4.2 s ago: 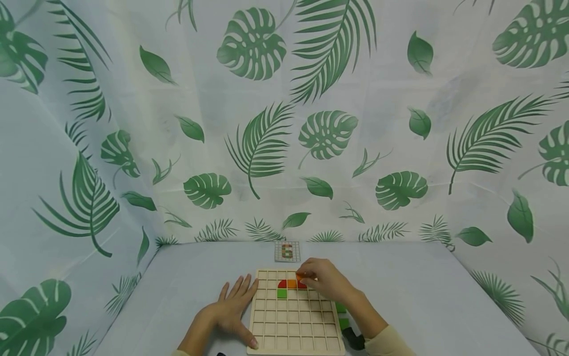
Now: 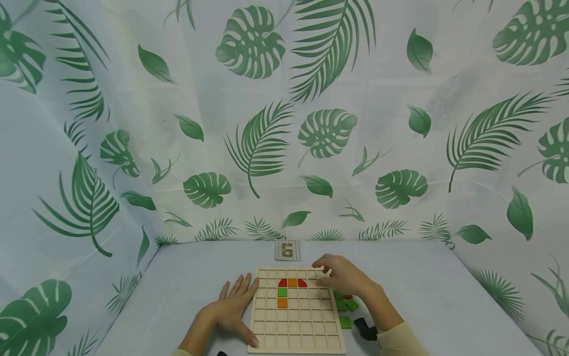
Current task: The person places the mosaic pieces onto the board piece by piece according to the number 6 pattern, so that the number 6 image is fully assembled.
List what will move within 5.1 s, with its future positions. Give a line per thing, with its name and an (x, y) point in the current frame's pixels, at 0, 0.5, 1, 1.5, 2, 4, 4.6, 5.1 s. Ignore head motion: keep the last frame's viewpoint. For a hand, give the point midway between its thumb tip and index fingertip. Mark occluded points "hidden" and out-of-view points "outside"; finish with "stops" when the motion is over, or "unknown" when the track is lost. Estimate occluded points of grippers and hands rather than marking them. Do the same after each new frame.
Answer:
green square tile: (339, 295) (339, 295) (339, 295) (338, 294) (338, 295) (309, 280) (299, 287) (294, 298)
right hand: (323, 273) (338, 273) (345, 289) (348, 294) (347, 295) (312, 281) (305, 288) (303, 297)

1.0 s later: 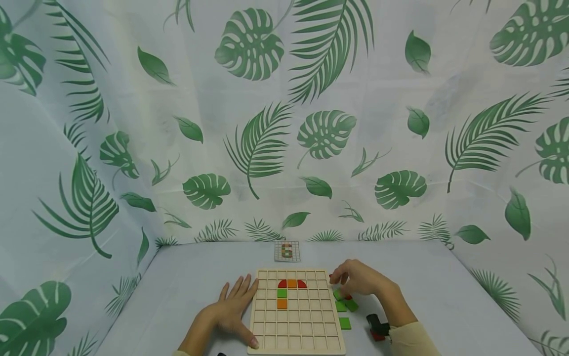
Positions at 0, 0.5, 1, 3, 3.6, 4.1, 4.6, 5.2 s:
green square tile: (339, 295) (338, 295) (338, 295) (308, 281) (299, 288) (294, 299) (293, 303) (293, 305)
right hand: (344, 290) (347, 295) (346, 296) (312, 282) (304, 288) (303, 298) (302, 301) (302, 305)

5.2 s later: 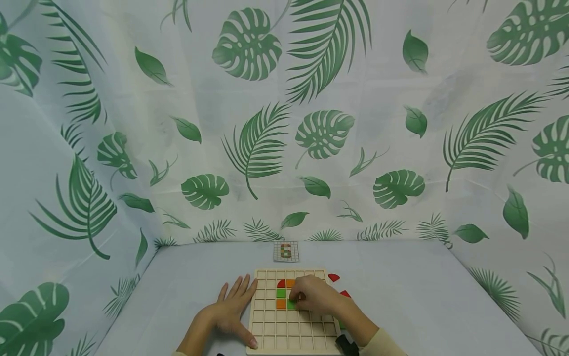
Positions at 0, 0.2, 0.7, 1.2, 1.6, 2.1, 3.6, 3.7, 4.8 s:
red quarter-circle tile: (333, 277) (333, 277) hidden hidden hidden (332, 277) (326, 274) (324, 275) (305, 297)
right hand: (301, 304) (301, 301) (311, 280) (325, 271) (333, 268) (338, 273) (334, 273) (331, 274) (311, 294)

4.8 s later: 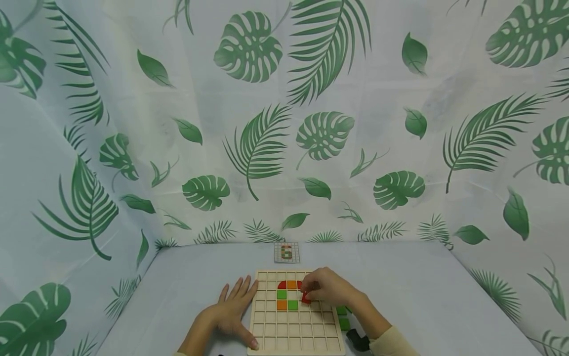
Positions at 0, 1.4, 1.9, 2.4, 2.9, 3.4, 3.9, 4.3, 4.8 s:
green square tile: (341, 311) (341, 311) (341, 311) (341, 311) (341, 311) (340, 309) (340, 306) (330, 286) (312, 286)
right hand: (312, 295) (311, 304) (319, 292) (343, 290) (350, 302) (350, 309) (348, 304) (336, 288) (319, 287)

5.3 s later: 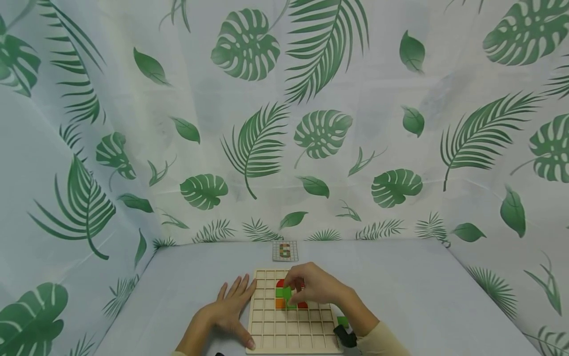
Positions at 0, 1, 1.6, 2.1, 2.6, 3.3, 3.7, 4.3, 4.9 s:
green square tile: (287, 293) (282, 312) stops
right hand: (295, 296) (289, 315) (288, 317) (290, 317) (291, 313) (307, 292) (320, 285) (334, 285) (344, 294)

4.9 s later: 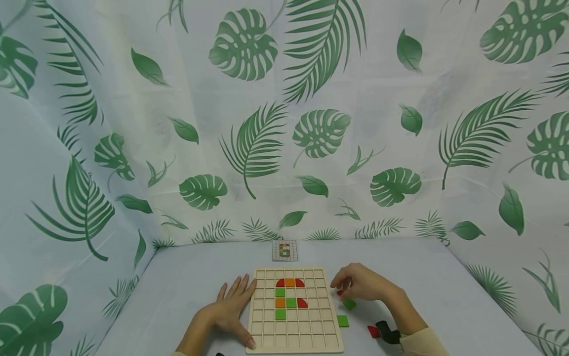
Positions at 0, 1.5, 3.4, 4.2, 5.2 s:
green square tile: (349, 304) (349, 302) (307, 310) (303, 313) (303, 314)
right hand: (344, 293) (357, 303) (314, 311) (311, 316) (337, 292)

